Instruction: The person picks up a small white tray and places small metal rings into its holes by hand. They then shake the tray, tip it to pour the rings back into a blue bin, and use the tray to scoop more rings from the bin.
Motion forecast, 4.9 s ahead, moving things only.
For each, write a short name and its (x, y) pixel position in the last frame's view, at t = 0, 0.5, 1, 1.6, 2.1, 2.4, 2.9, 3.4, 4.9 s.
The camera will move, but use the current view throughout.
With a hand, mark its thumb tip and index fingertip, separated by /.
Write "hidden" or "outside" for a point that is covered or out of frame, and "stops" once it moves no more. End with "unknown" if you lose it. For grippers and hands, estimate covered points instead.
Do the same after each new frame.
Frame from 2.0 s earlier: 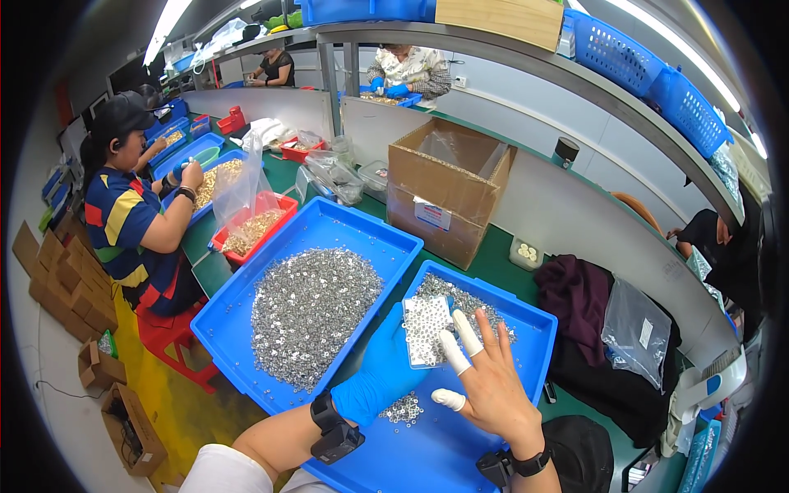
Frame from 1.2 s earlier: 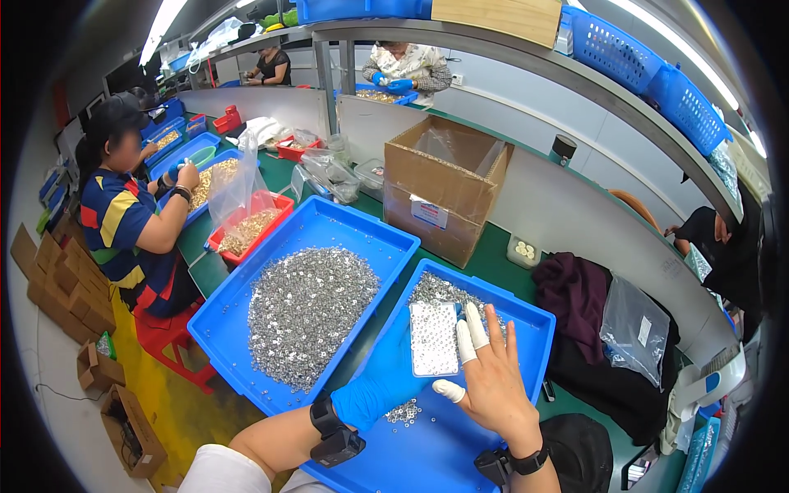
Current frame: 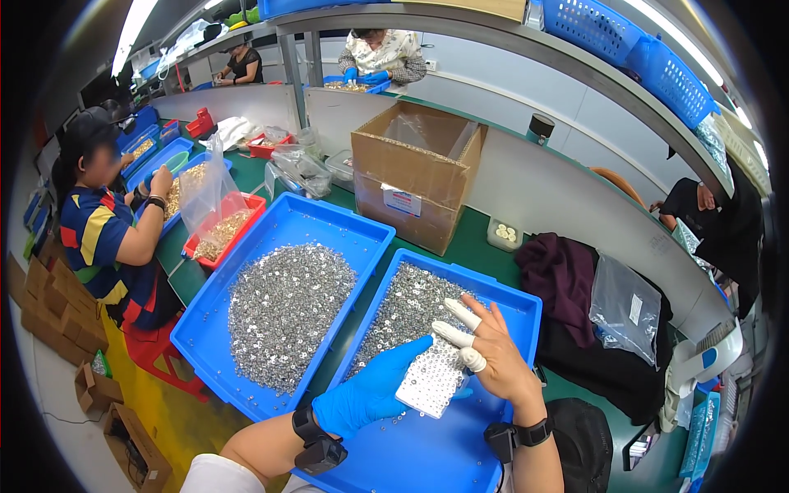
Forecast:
small white tray: (435, 376) (428, 363) (426, 355) (422, 350) (432, 387) (428, 394) (429, 389) hidden (418, 374)
batch of small metal rings: (435, 376) (428, 363) (424, 357) (422, 350) (432, 387) (428, 394) (429, 389) hidden (418, 374)
left hand: (426, 335)/(461, 343) (409, 320)/(450, 322) (401, 317)/(441, 315) (389, 311)/(438, 309) (413, 330)/(458, 349) (404, 333)/(457, 353) (412, 331)/(455, 351) unknown
right hand: (459, 351)/(440, 325) (444, 364)/(438, 321) (432, 382)/(424, 335) (441, 375)/(435, 317) (475, 313)/(467, 293) (464, 319)/(462, 296) (459, 323)/(458, 300) (452, 330)/(449, 309) (449, 333)/(446, 312)

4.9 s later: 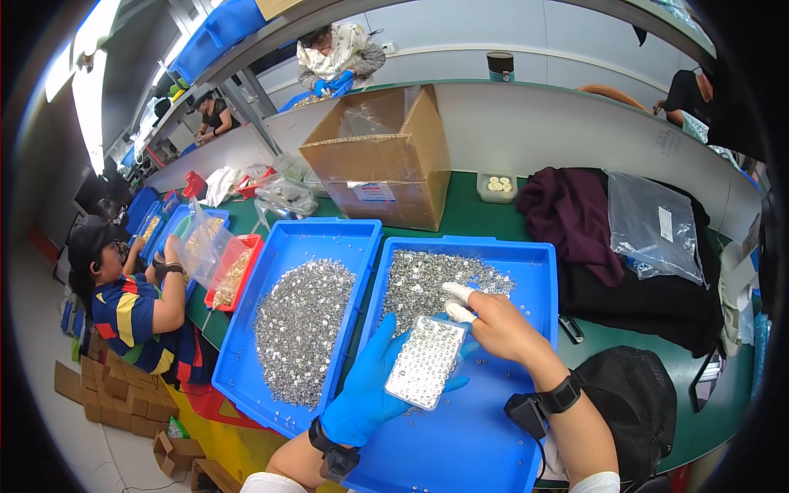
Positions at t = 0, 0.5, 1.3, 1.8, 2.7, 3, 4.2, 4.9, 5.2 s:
small white tray: (425, 362) (425, 358) (424, 359) (425, 360) (424, 352) (431, 341) hidden (431, 339) (431, 340)
batch of small metal rings: (425, 362) (425, 358) (424, 359) (425, 360) (424, 352) (431, 341) hidden (431, 339) (431, 340)
right hand: (455, 310)/(449, 289) (456, 312)/(449, 289) (458, 312)/(451, 289) (457, 309)/(451, 289) (459, 315)/(442, 291) (465, 302)/(452, 271) (469, 299)/(459, 260) stops

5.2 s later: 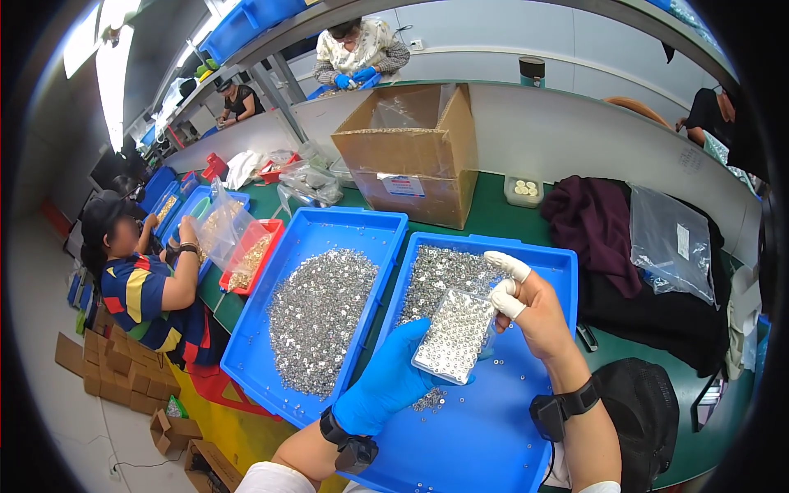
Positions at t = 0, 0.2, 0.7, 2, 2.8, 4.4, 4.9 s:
small white tray: (454, 336) (455, 336) (453, 336) (438, 304) (479, 290) hidden hidden
batch of small metal rings: (454, 336) (455, 336) (453, 336) (438, 304) hidden hidden hidden
left hand: (424, 319)/(461, 311) (432, 331)/(463, 316) (420, 315)/(457, 309) (409, 300)/(432, 285) (472, 271)/(454, 228) (404, 313)/(409, 299) (391, 303)/(412, 291)

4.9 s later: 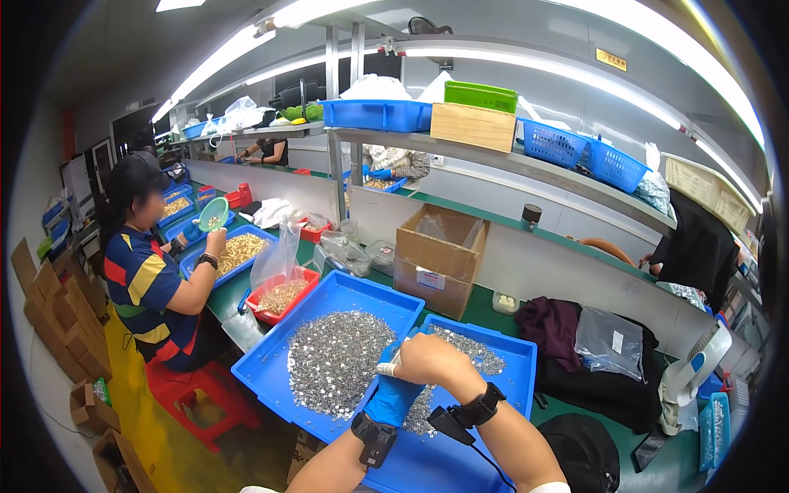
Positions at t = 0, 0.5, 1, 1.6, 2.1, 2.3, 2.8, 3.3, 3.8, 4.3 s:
small white tray: hidden (446, 323) (480, 358) stops
batch of small metal rings: hidden (412, 363) (436, 379) (442, 392) (434, 387) (431, 384) (431, 385) (426, 383) (392, 365) hidden
left hand: (415, 352)/(427, 349) (401, 344)/(422, 330) (432, 354)/(455, 339) (445, 363)/(469, 357) unknown
right hand: (385, 367)/(410, 367) (455, 324)/(465, 331) (485, 352)/(483, 358) (484, 353)/(480, 353) (484, 353)/(481, 353) (484, 354)/(481, 353) (486, 353)/(482, 346) (486, 355)/(484, 339) stops

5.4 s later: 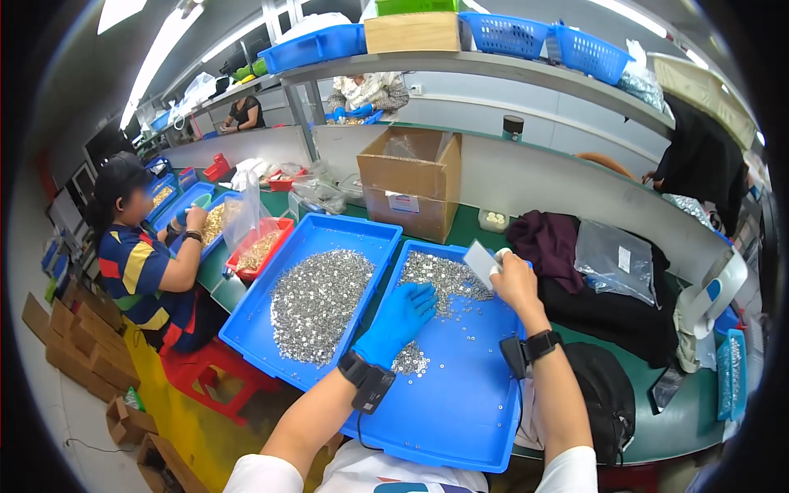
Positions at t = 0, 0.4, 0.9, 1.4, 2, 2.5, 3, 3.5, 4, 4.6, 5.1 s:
small white tray: (482, 264) (514, 274) (491, 284) (530, 317) (512, 321) (520, 379) (519, 404) (505, 320) (461, 291) (453, 295) (442, 300)
left hand: (416, 280)/(431, 279) (413, 276)/(426, 274) (416, 267)/(432, 265) (418, 263)/(434, 261) (419, 262)/(436, 259) (426, 262)/(442, 259) (423, 258)/(438, 254) (446, 273)/(449, 268) (450, 296)/(445, 281) (429, 275)/(450, 273) (420, 280)/(448, 273)
right hand: (501, 267)/(507, 257) (520, 287)/(524, 281) (498, 289)/(502, 282) (537, 321)/(541, 319) (510, 329)/(515, 321) (525, 386)/(533, 370) (524, 411)/(528, 391) (511, 324)/(512, 320) (458, 298)/(453, 297) (461, 301)/(451, 299) (466, 296)/(473, 275)

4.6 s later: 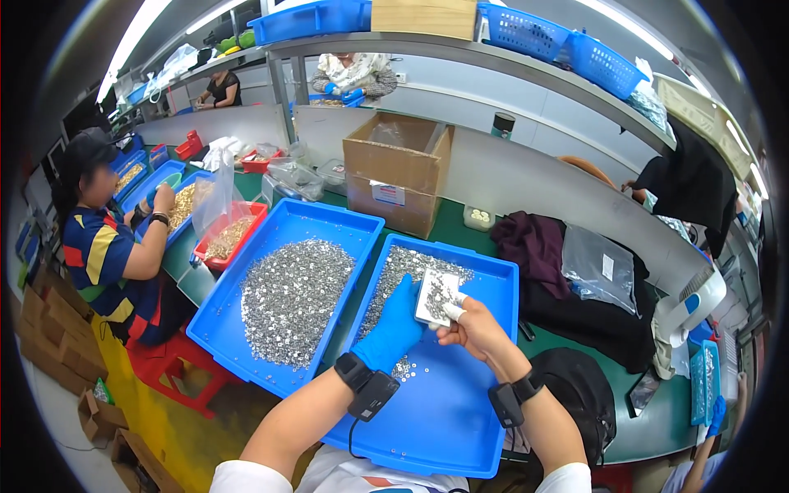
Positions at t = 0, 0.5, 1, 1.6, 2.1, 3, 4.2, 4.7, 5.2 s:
small white tray: (438, 297) (427, 302) (428, 306) (422, 302) (421, 302) (413, 293) (415, 294) (412, 293) (408, 290)
batch of small metal rings: (438, 297) (427, 301) (424, 311) (423, 304) (420, 303) (416, 299) (414, 295) stops
left hand: (413, 275)/(435, 274) (404, 280)/(434, 274) (406, 290)/(433, 279) (402, 284)/(429, 277) (400, 283)/(426, 274) (388, 276)/(418, 267) (391, 276)/(419, 267) (387, 275)/(414, 265) (385, 271)/(412, 260)
right hand: (448, 304)/(436, 302) (455, 301)/(462, 278) unknown

